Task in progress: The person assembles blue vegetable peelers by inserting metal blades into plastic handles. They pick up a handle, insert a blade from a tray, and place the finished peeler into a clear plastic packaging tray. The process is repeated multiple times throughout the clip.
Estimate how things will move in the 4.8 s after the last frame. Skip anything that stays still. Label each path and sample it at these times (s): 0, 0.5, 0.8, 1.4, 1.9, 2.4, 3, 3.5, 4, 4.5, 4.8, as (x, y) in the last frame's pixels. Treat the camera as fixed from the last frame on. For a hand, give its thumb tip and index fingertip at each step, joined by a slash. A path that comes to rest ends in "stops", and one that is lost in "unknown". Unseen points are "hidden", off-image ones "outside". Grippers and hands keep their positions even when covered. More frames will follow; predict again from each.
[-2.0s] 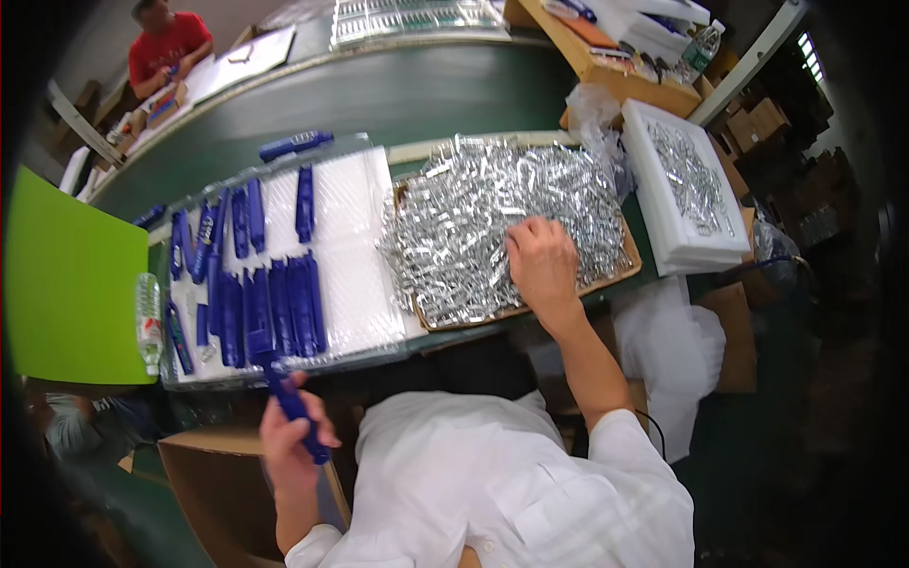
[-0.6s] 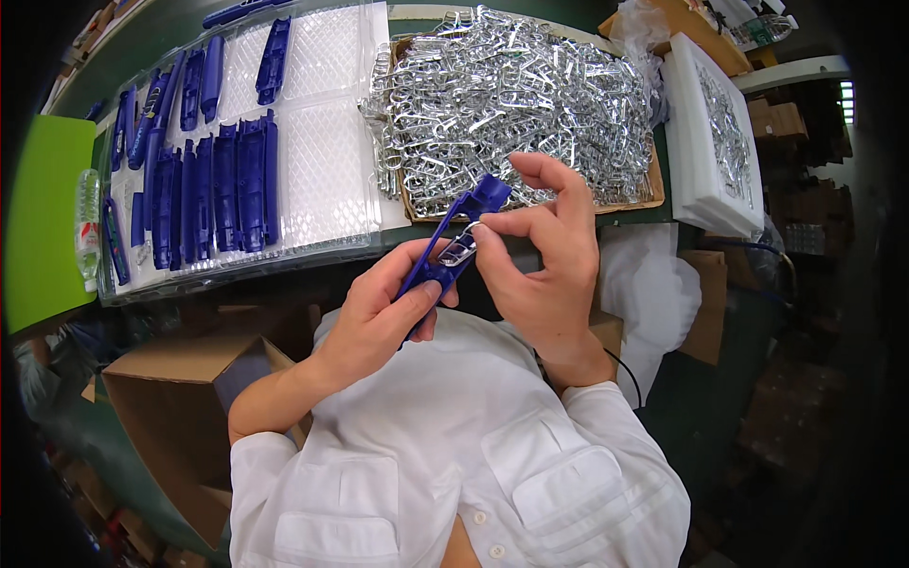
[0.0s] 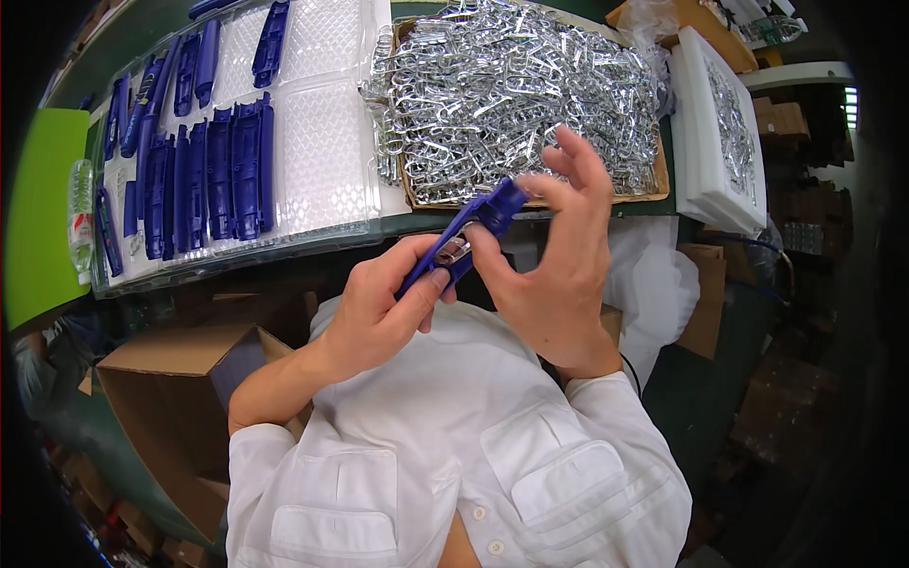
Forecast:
blue plastic handle shell: (454, 247) (451, 243) (447, 233) (446, 264) (426, 174) outside outside outside stops
shiny metal insert: (453, 250) (449, 247) (447, 230) (463, 247) (433, 167) (424, 33) outside hidden hidden hidden hidden
left hand: (439, 276)/(454, 250) (444, 254)/(451, 251) (446, 246)/(455, 244) (403, 258)/(439, 252) (399, 233)/(383, 148) outside outside (138, 99)/(138, 77) (205, 422)/(204, 416) (266, 434)/(264, 433) (255, 435)/(253, 433)
right hand: (491, 221)/(519, 185) (464, 233)/(492, 195) (460, 222)/(481, 189) (511, 235)/(514, 175) (537, 240)/(539, 192) (553, 241)/(555, 202) (580, 246)/(584, 219) (589, 205)/(598, 188) (595, 181)/(606, 164) (626, 159)/(637, 145) (636, 147)/(640, 127)

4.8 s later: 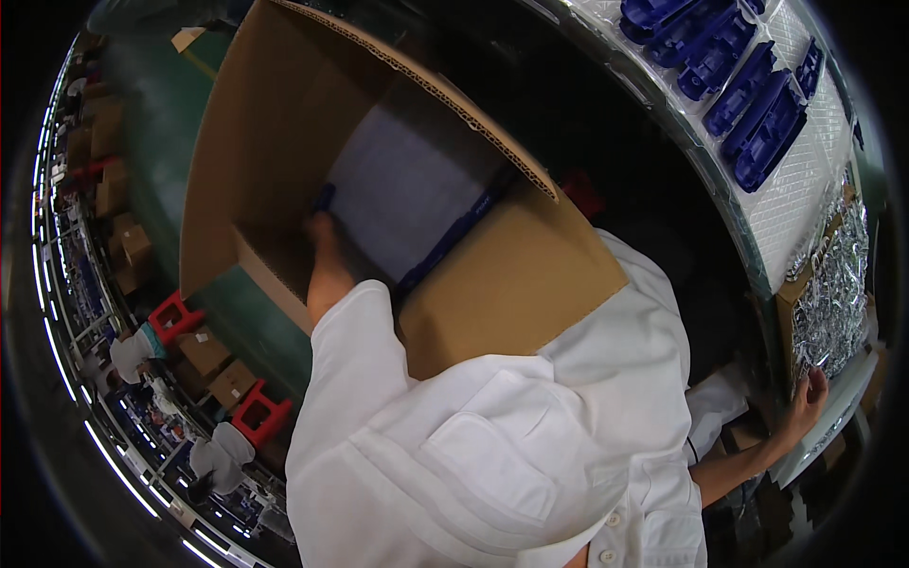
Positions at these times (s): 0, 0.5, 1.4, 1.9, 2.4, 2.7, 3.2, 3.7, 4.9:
blue plastic handle shell: (324, 200) (413, 169) (395, 102) (762, 386) (757, 375) (775, 378) (769, 360) (768, 330) hidden
shiny metal insert: hidden hidden (799, 384) (785, 402) (775, 388) (773, 376) (764, 365) hidden hidden
left hand: (317, 212)/(315, 207) (409, 187)/(402, 161) (367, 108)/(416, 53) (740, 397)/(760, 375) (742, 380)/(759, 368) (747, 374)/(768, 363) (761, 360)/(748, 359) (763, 336)/(744, 341) unknown
right hand: (810, 377)/(820, 368) (801, 390)/(815, 372) (797, 390)/(811, 378) (787, 403)/(801, 406) (783, 388)/(790, 397) (795, 379)/(814, 382) (775, 370)/(790, 369) (772, 336)/(787, 341) (783, 393)/(803, 396)

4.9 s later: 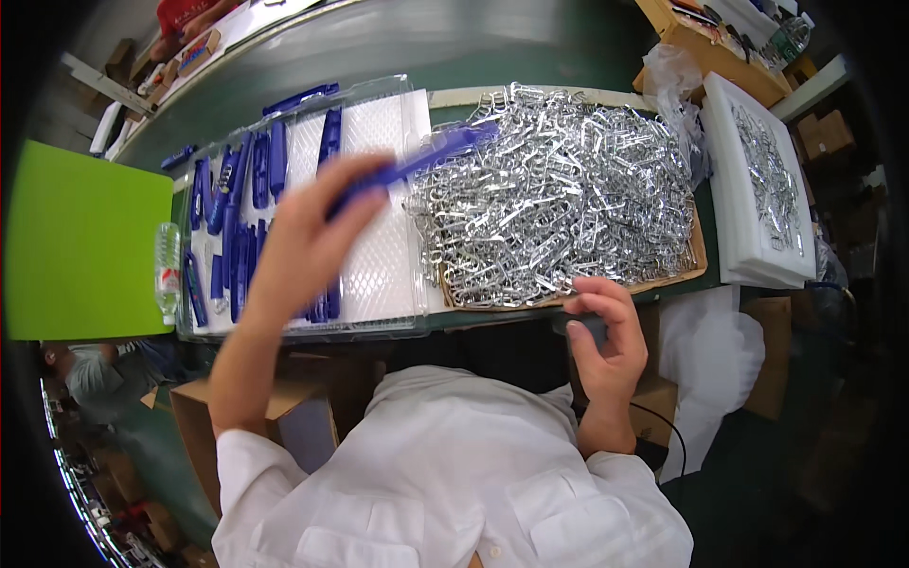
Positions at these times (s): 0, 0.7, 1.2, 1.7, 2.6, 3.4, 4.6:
blue plastic handle shell: (412, 166) (461, 68) (452, 71) (452, 71) (452, 71) (486, 47) (357, 86)
left hand: (380, 201)/(385, 162) (444, 58)/(443, 48) (140, 313)/(131, 307) (239, 459)/(240, 451) (252, 403)/(246, 395) (339, 466)/(335, 465) (348, 453)/(353, 451)
right hand: (570, 325)/(582, 301) (619, 319)/(622, 304) (571, 281)/(567, 260) (590, 265)/(581, 252) (493, 88)/(470, 78) (502, 46)/(486, 35) (644, 255)/(638, 224)

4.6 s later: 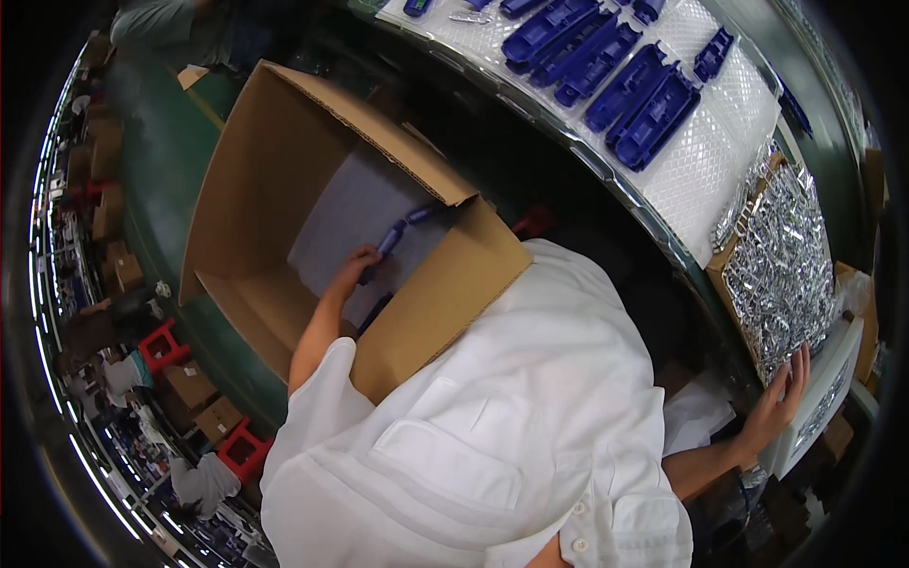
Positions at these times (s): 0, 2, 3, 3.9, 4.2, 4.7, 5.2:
blue plastic handle shell: (382, 250) (707, 292) (743, 304) (744, 317) (750, 325) (748, 331) (747, 334)
shiny metal insert: hidden (759, 353) (748, 338) (780, 380) (776, 370) (765, 348) hidden
left hand: (380, 258)/(384, 258) (704, 302)/(707, 288) (719, 321)/(731, 313) (728, 328)/(742, 315) (731, 335)/(748, 320) (728, 343)/(745, 334) (718, 338)/(720, 332)
right hand: (789, 368)/(801, 350) (756, 360)/(774, 355) (760, 334)/(770, 335) (788, 384)/(797, 388) (785, 374)/(795, 375) (776, 355)/(784, 363) (757, 347)/(763, 354)

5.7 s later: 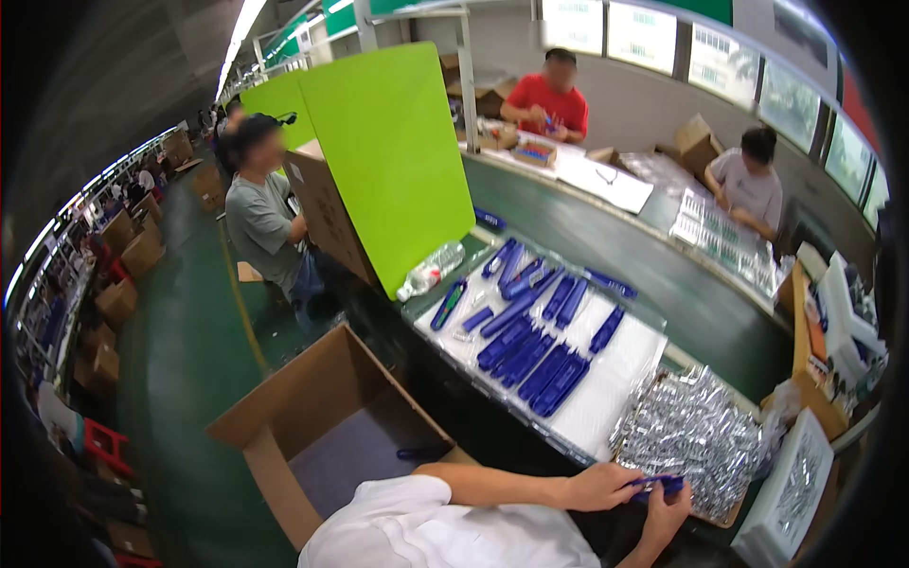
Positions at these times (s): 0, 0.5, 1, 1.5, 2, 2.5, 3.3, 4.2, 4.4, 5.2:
blue plastic handle shell: (653, 486) (645, 456) (639, 458) (647, 456) (644, 456) (650, 460) (639, 488) (627, 491) stops
left hand: (636, 487)/(635, 485) (632, 471)/(640, 461) (627, 465)/(631, 460) (631, 462)/(639, 449) (632, 465)/(639, 458) (639, 465)/(655, 447) (622, 486)/(635, 478) (602, 473)/(639, 460) (600, 479)/(638, 459) (601, 496)/(632, 469)
right hand: (656, 483)/(664, 476) (637, 464)/(650, 459) (638, 460)/(642, 456) (644, 460)/(646, 452) (642, 461)/(645, 450) (649, 459)/(650, 451) (647, 485)/(662, 473) (658, 499)/(671, 473) stops

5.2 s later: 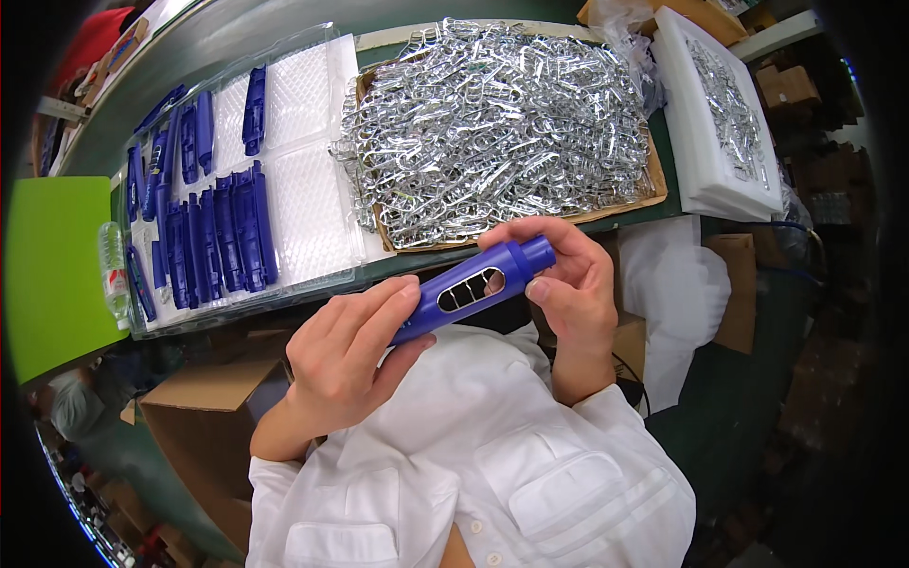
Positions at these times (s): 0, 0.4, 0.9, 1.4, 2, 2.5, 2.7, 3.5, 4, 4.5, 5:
blue plastic handle shell: (470, 290) (463, 284) outside (366, 11) (332, 19) stops
shiny metal insert: (470, 290) (472, 272) outside outside (370, 5) hidden hidden hidden hidden hidden hidden
blue plastic handle shell: hidden hidden hidden hidden hidden hidden (172, 248) (172, 248) (172, 248) (176, 236) (152, 265)
shiny metal insert: hidden hidden hidden hidden hidden hidden hidden hidden (546, 141) (546, 147) (560, 157)
left hand: (417, 339)/(411, 286) (410, 336)/(428, 286) outside (334, 1)/outside (286, 223)/(286, 211) (314, 298)/(309, 297) (314, 303)/(308, 302) (185, 302)/(179, 289) (175, 284)/(166, 273) (188, 247)/(167, 239) (147, 302)/(146, 277)
right hand: (529, 287)/(513, 224) (524, 283)/(517, 220) (567, 254)/(565, 216) (601, 232)/(602, 203) (535, 163)/(528, 146) (493, 126)/(481, 109) (490, 116)/(483, 105) (550, 150)/(545, 136) (541, 146)/(538, 126) (557, 157)/(550, 136) (570, 169)/(577, 148)

